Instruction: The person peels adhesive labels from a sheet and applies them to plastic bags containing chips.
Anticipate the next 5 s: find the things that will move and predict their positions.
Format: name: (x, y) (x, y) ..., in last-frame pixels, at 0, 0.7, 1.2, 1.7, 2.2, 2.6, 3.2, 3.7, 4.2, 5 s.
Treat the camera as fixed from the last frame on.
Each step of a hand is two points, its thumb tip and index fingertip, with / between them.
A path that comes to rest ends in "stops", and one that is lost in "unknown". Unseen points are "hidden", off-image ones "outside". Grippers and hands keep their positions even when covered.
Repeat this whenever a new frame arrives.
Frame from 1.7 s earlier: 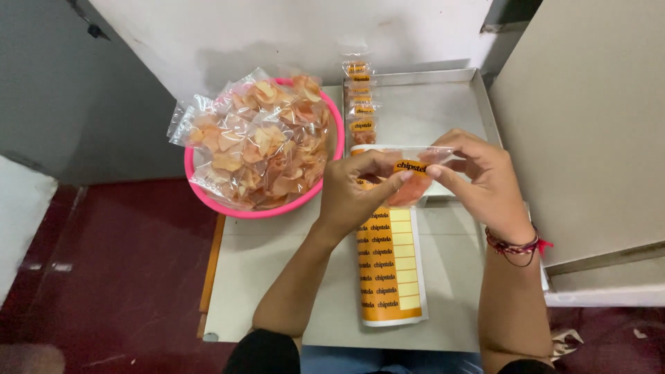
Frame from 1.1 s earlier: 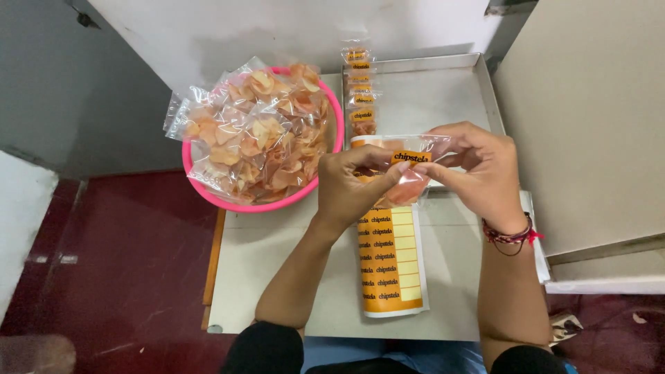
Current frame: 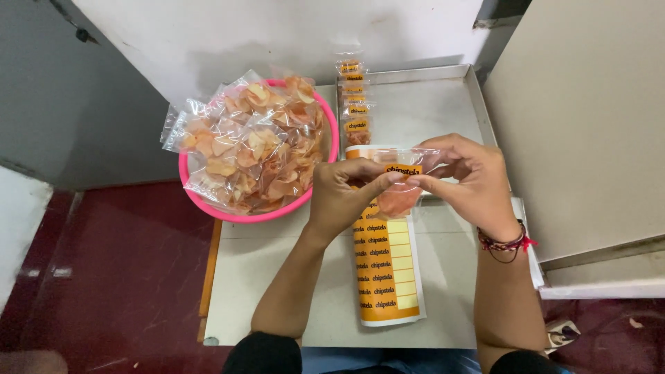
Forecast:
small clear bag with a large orange chip: (401, 185) (405, 188) (407, 186) (405, 184) (398, 186) (397, 186) (410, 189) (411, 193) (471, 145) (449, 147)
left hand: (398, 174)/(394, 171) (396, 178)/(394, 175) (397, 179)/(395, 175) (395, 172)/(397, 157) (389, 154)/(393, 156) (390, 159)/(393, 162) (408, 177)/(407, 167) (409, 179)/(407, 171) (404, 164)/(397, 134) (380, 213)/(386, 174)
right hand: (411, 177)/(417, 150) (417, 180)/(423, 156) (421, 178)/(425, 150) (419, 176)/(423, 144) (415, 176)/(418, 146) (415, 176)/(418, 146) (419, 169)/(426, 175) (422, 169)/(428, 176) (494, 128)/(497, 135) (470, 121)/(463, 115)

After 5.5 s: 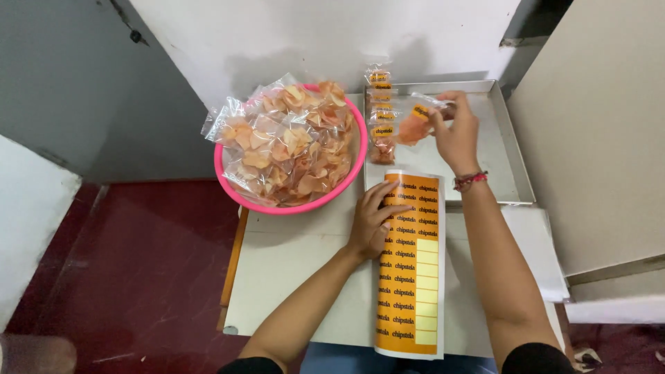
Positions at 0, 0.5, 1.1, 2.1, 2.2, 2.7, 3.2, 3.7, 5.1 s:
small clear bag with a large orange chip: (418, 121) (384, 146) (382, 158) (381, 147) (381, 146) (383, 159) stops
folded sheet of orange labels: (412, 260) (411, 258) (411, 258) (411, 258) (411, 258) (411, 258) (413, 255) (414, 248) (411, 231)
orange chipstela sticker: (427, 233) (426, 232) (426, 232) (426, 232) (426, 232) (426, 232) (426, 229) (426, 220) (428, 202)
left hand: (386, 218)/(409, 207) (393, 217)/(409, 206) (396, 217)/(407, 210) (396, 218)/(405, 211) (396, 217)/(405, 211) (397, 216)/(404, 211) (396, 215)/(405, 206) (394, 212)/(402, 196) (440, 223)/(435, 191)
right hand: (432, 109)/(439, 98) (394, 137)/(394, 132) (400, 144)/(405, 135) (395, 157)/(391, 155) (395, 155)/(392, 154) (402, 151)/(406, 144) (446, 221)/(443, 220) (434, 218)/(431, 199) (443, 211)/(439, 214)

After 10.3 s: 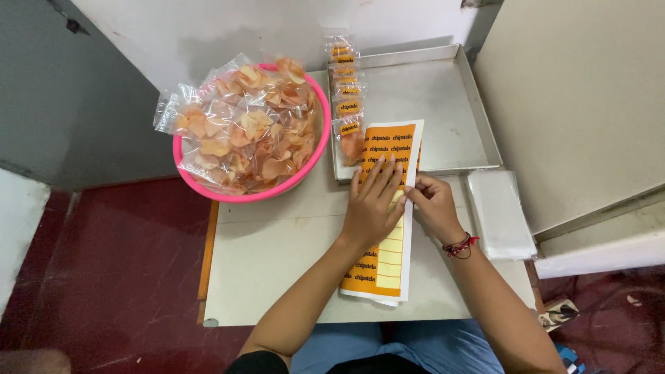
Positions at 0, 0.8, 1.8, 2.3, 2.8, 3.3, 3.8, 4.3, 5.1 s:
orange chipstela sticker: (400, 183) (400, 182) (401, 184) (402, 184) (404, 185) (429, 172) (427, 176) (421, 176) (404, 188)
left hand: (405, 197)/(403, 167) (410, 203)/(399, 177) (407, 201)/(396, 186) (408, 201)/(397, 187) (410, 200)/(397, 187) (404, 197)/(393, 174) (396, 191)/(393, 181) (309, 153)/(289, 141) (206, 143)/(157, 124)
right hand: (406, 188)/(405, 193) (400, 182)/(409, 180) (398, 184)/(432, 156) (399, 184)/(431, 152) (398, 185)/(429, 152) (431, 173)/(452, 151) (431, 168)/(440, 160) (423, 173)/(423, 164) (409, 186)/(408, 178)

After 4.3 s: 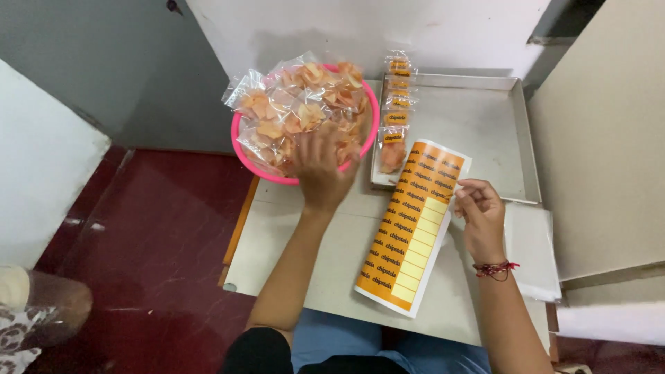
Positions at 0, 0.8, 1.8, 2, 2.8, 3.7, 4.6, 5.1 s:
orange chipstela sticker: (456, 192) (437, 201) (440, 203) (446, 199) (457, 192) (474, 142) (447, 147) (446, 149)
small clear bag of pale chips: (253, 100) (253, 100) (358, 146) (392, 168) (410, 192) (435, 152) stops
left hand: (355, 149)/(341, 134) (265, 123)/(230, 97) (396, 164)/(352, 128) (406, 176)/(394, 150) (409, 187)/(421, 173) (422, 133)/(452, 134) (427, 141)/(453, 139) (444, 155)/(451, 148)
right hand: (459, 190)/(461, 182) (442, 199)/(443, 193) (442, 200)/(443, 194) (447, 198)/(449, 191) (465, 194)/(468, 188) (493, 142)/(498, 134) (464, 148)/(463, 141) (461, 149)/(457, 142)

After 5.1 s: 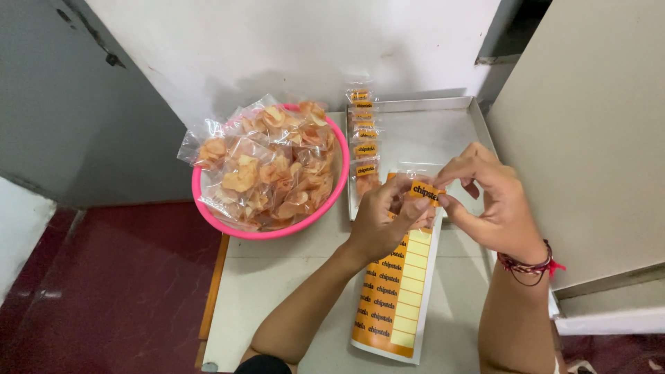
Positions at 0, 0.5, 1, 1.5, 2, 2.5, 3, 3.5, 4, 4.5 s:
orange chipstela sticker: (426, 192) (424, 193) (423, 192) (421, 190) (417, 190) (409, 190) (406, 191) (406, 189) (407, 190) (414, 193)
left hand: (425, 200)/(430, 188) (419, 195)/(432, 185) (416, 191)/(421, 198) (409, 190)/(423, 179) (405, 195)/(414, 176) (390, 192)/(414, 178) (391, 187)/(420, 178) (395, 188)/(399, 187) (401, 190)/(400, 194) (403, 193)/(408, 189)
right hand: (441, 191)/(436, 186) (440, 192)/(434, 191) (441, 190)/(434, 193) (423, 187)/(429, 180) (420, 185)/(440, 180) (411, 189)/(448, 169) (417, 186)/(426, 203) (429, 179)/(430, 201) (421, 188)/(419, 198) (423, 183)/(421, 184)

